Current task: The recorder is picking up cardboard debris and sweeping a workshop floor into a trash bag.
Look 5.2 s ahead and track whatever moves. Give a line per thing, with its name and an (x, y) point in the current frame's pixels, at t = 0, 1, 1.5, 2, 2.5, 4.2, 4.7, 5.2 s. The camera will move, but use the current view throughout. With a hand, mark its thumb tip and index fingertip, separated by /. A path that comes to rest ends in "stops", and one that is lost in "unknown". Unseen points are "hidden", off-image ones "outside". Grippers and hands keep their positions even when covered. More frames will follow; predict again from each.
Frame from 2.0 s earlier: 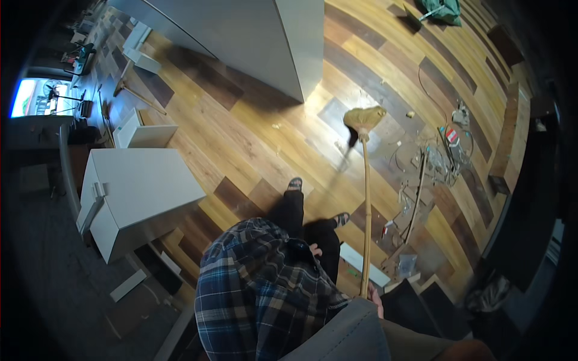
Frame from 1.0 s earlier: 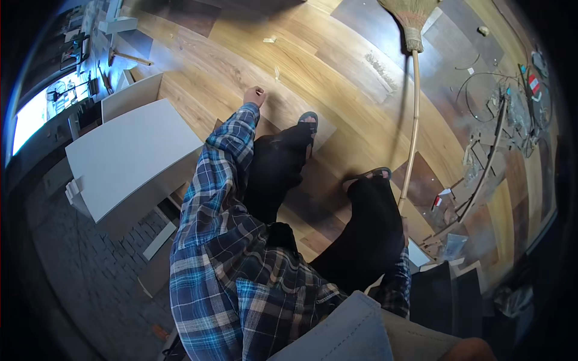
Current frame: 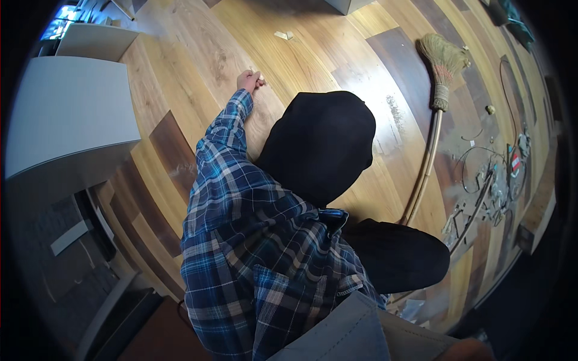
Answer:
straw broom with bamboo handle: (435, 135) (435, 135) (435, 135) (435, 135) (439, 72) (442, 37) (410, 50) (484, 71)
small pale scraps: (284, 35) outside outside (398, 21) hidden hidden (384, 3) hidden
left hand: (247, 64)/(245, 67) (283, 7)/(280, 7) outside (414, 12)/(417, 7) (424, 66)/(454, 71) (443, 42)/(445, 43) (422, 71)/(419, 68) (498, 101)/(502, 100)
right hand: (362, 180)/(358, 182) (386, 144)/(383, 146) (398, 143)/(396, 146) (399, 147)/(398, 150) (444, 187)/(445, 190) unknown

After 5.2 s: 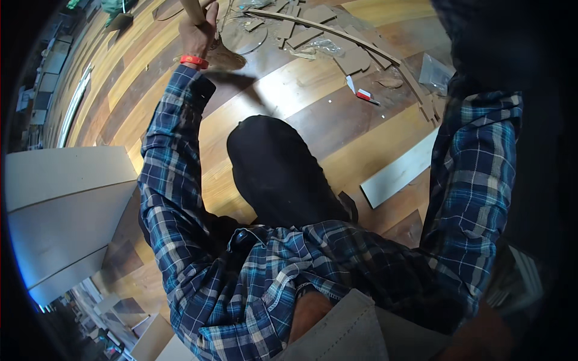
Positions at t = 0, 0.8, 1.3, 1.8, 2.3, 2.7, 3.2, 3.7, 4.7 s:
straw broom with bamboo handle: (199, 23) (184, 2) (138, 82) (149, 87) (149, 81) (149, 80) (146, 85) (133, 96) (141, 94)
long white board: (402, 171) (402, 171) (392, 141) (407, 156) (427, 233) (398, 275) (429, 281) stops
notched brown cardboard strip: hidden hidden hidden (419, 152) (419, 152) (419, 152) (419, 152) (421, 144) (422, 204)
left hand: (218, 5)/outside outside (142, 57)/(144, 45) (143, 63)/(145, 50) (147, 55)/(145, 45) (143, 54)/(144, 44) (142, 58)/(142, 48) (131, 71)/(133, 60) (136, 68)/(139, 58)
right hand: outside (453, 15)/(453, 1) (387, 138)/(408, 136) (393, 148)/(422, 149) (416, 224)/(438, 232) (394, 266)/(404, 285) (414, 173)/(437, 178) (402, 145)/(425, 151) (414, 198)/(424, 208)

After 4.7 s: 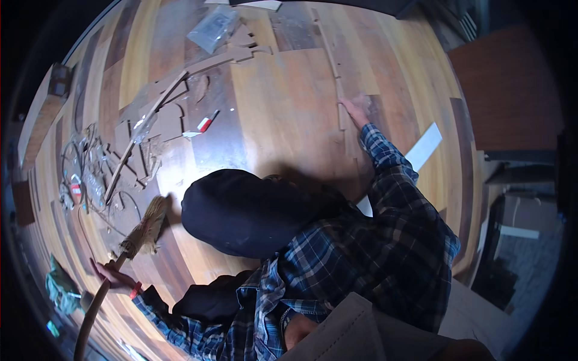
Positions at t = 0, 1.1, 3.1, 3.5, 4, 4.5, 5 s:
straw broom with bamboo handle: (113, 271) (118, 282) (96, 261) (97, 269) (92, 256) (86, 232) (80, 219)
notched brown cardboard strip: (343, 101) (459, 231) stops
notched brown cardboard strip: (217, 61) (217, 61) (219, 71) (207, 82) (222, 105) (265, 126) (369, 149)
left hand: (96, 263)/(92, 257) (104, 272)/(99, 266) (85, 248)/(83, 242) (86, 257)/(85, 251) (80, 240)/(80, 235) (77, 216)/(77, 211) (76, 206)/(78, 204)
right hand: (338, 103)/(358, 97) (245, 46)/(255, 31) (229, 73)/(223, 59) (226, 86)/(223, 68) (227, 105)/(218, 94) (268, 123)/(266, 115) (363, 159)/(367, 147)

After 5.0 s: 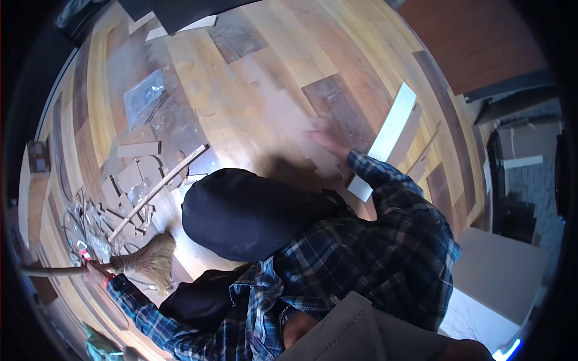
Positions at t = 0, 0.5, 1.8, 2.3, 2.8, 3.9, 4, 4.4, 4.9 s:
straw broom with bamboo handle: (90, 270) (86, 263) (377, 25) (222, 113) (134, 172) (170, 90) (159, 99) (118, 219) (206, 101)
notched brown cardboard strip: (298, 122) (404, 150) (427, 134) stops
left hand: (84, 259)/(85, 257) (77, 252)/(73, 247) unknown
right hand: (303, 134)/(304, 124) (397, 143)/(401, 141) unknown

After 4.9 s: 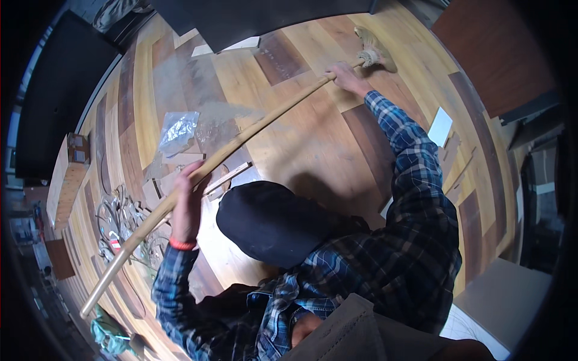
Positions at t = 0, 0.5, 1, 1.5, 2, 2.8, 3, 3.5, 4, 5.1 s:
straw broom with bamboo handle: (257, 128) (212, 187) (301, 129) (250, 156) (353, 105) (206, 180) (199, 232) (201, 156) (185, 201) (182, 216)
left hand: (180, 180)/(197, 167) (100, 357)/(87, 343) (163, 181)/(175, 163) (71, 301)/(60, 283) (314, 92)/(326, 92) (105, 341)/(93, 323) outside (133, 273)/(138, 251) outside (128, 350)/(126, 347)
right hand: (329, 78)/(325, 76) (217, 193)/(213, 190) (350, 114)/(344, 108) (257, 158)/(247, 155) (428, 105)/(429, 105) (213, 192)/(210, 188) (205, 250)/(198, 242) (272, 78)/(262, 77) (202, 183)/(193, 187) (203, 185)/(194, 185)

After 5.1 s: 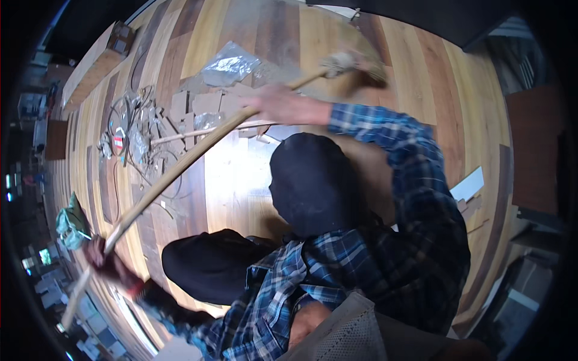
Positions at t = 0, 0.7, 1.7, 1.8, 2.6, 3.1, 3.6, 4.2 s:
straw broom with bamboo handle: (221, 133) (168, 202) (208, 103) (268, 65) (446, 153) (433, 93) (315, 48) (159, 182)
left hand: (88, 251)/(87, 247) (96, 350)/(87, 347) (65, 310)/(64, 302) (46, 230)/(47, 216) (462, 140)/(463, 142) (433, 84)/(436, 91) (50, 205)/(56, 192) (72, 309)/(73, 306)
right hand: (258, 113)/(248, 108) (169, 216)/(167, 208) (178, 136)/(182, 129) (276, 75)/(279, 72) (485, 208)/(482, 208) (475, 103)/(478, 102) (312, 31)/(303, 29) (236, 126)/(221, 108)

